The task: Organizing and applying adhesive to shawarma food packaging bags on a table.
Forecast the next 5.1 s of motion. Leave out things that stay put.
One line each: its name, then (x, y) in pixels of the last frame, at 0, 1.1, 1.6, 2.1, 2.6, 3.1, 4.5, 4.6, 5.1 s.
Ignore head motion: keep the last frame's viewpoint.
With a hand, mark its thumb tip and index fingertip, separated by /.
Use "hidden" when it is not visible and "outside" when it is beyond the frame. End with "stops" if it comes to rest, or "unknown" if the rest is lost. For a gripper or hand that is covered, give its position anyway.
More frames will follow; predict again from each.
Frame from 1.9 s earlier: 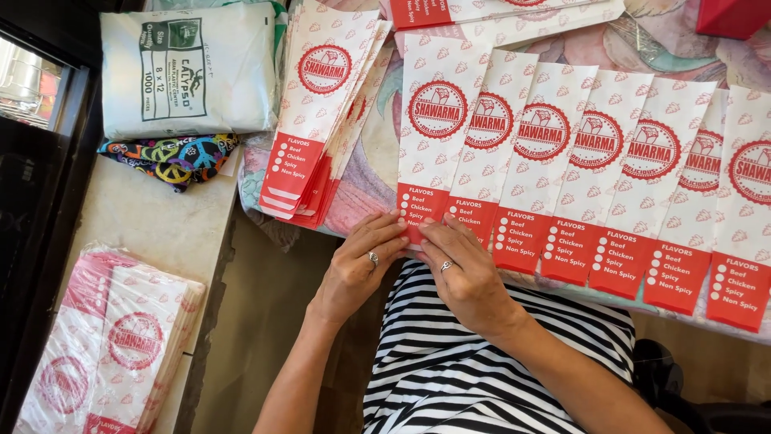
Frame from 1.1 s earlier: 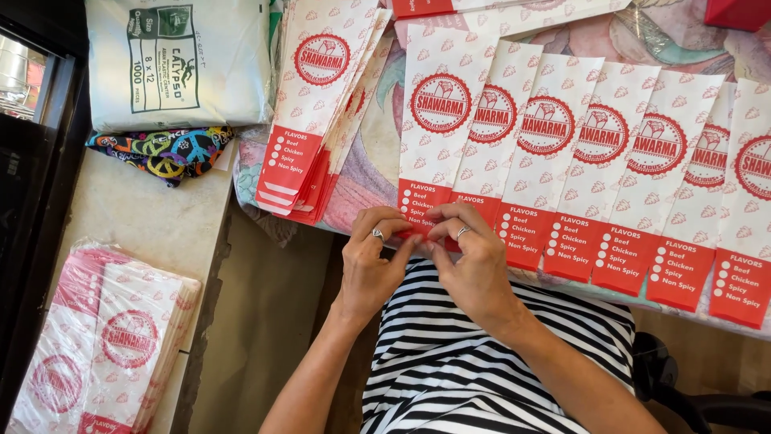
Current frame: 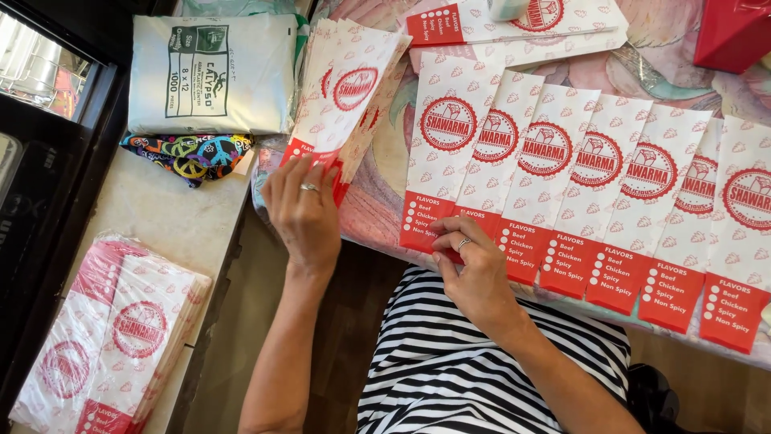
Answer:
red and white shawarma paper bag: (345, 106) (400, 137) (397, 136) (399, 140) (400, 151) (400, 134) stops
left hand: (336, 167)/(327, 169) (365, 241)/(368, 227) (364, 235)/(370, 227) (372, 227)/(368, 218) (351, 234)/(371, 231) (469, 254)/(477, 253) (678, 336)/(709, 309) (680, 337)/(710, 310) (686, 338)/(714, 310)
right hand: (432, 252)/(434, 247) (389, 246)/(387, 235) (378, 240)/(381, 237) (383, 234)/(391, 232) (398, 255)/(387, 238) outside (756, 373)/outside (749, 372)/outside (752, 370)/outside

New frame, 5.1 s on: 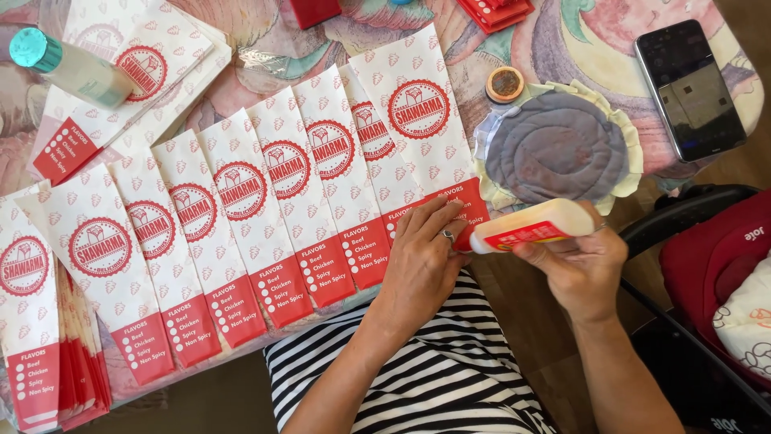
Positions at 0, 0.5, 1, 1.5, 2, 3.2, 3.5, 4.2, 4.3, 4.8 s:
glue bottle with red label: (526, 229) (575, 225) (542, 226) (537, 226) (537, 229) (468, 242) (512, 234) (493, 238) (468, 244) (502, 236)
left hand: (467, 254)/(464, 220) (469, 237)/(462, 220) (440, 233)/(461, 218) (442, 233)/(462, 218) (403, 245)/(410, 241) (420, 271)/(409, 249) (418, 261)/(405, 246) (395, 253)/(403, 247) (394, 254)/(403, 246) (363, 259)/(372, 257)
right hand: (521, 245)/(544, 219) (566, 239)/(599, 212) (532, 238)/(561, 217) (529, 238)/(554, 217) (534, 241)/(559, 219) (466, 258)/(486, 230) (506, 246)/(531, 222) (486, 249)/(509, 228) (465, 257)/(487, 236) (502, 252)/(528, 223)

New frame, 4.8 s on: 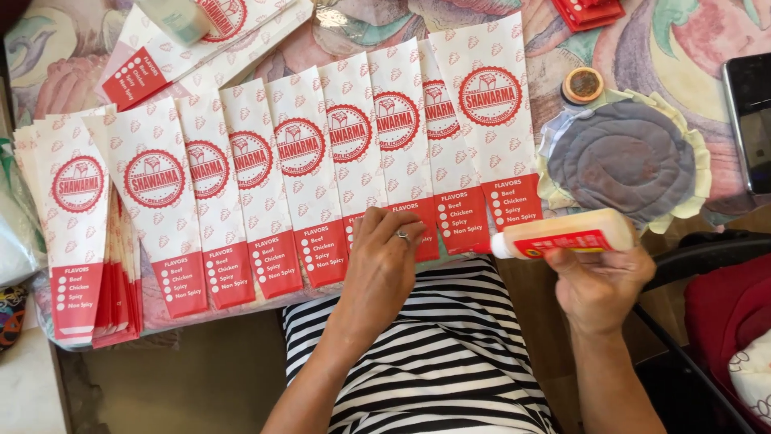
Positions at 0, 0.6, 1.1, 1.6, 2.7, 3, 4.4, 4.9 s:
glue bottle with red label: (558, 236) (457, 244) (507, 244) (487, 242) (411, 248) (447, 242) (393, 254) (388, 255)
left hand: (418, 235)/(425, 234) (413, 270)/(417, 244) (414, 252)/(416, 241) (395, 255)/(417, 246) (371, 283)/(373, 255) (374, 277)/(373, 254) (323, 292)/(320, 266) (320, 290)/(316, 267)
right hand: (551, 253)/(583, 229) (459, 260)/(479, 235) (504, 257)/(527, 230) (481, 258)/(503, 229) (409, 268)/(425, 237) (449, 261)/(465, 231) (393, 271)/(405, 242) (390, 271)/(400, 243)

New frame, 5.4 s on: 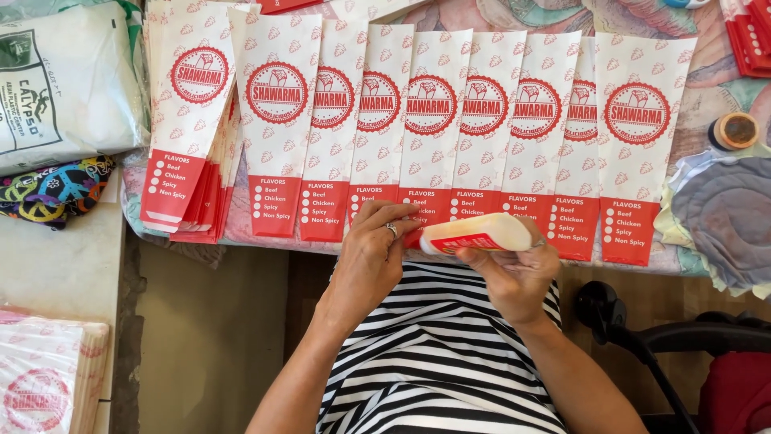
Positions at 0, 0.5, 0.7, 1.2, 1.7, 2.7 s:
glue bottle with red label: (471, 235) (515, 240) (467, 232) (397, 224) (446, 225) (399, 214)
left hand: (407, 231)/(420, 222) (376, 223)/(393, 218) (366, 234)/(368, 224) (362, 254)/(364, 226) (365, 238)/(365, 223) (313, 231)/(311, 220)
right hand: (465, 251)/(488, 226) (508, 253)/(537, 226) (464, 249)/(491, 223) (403, 237)/(418, 218) (443, 242)/(466, 214) (402, 231)/(421, 205)

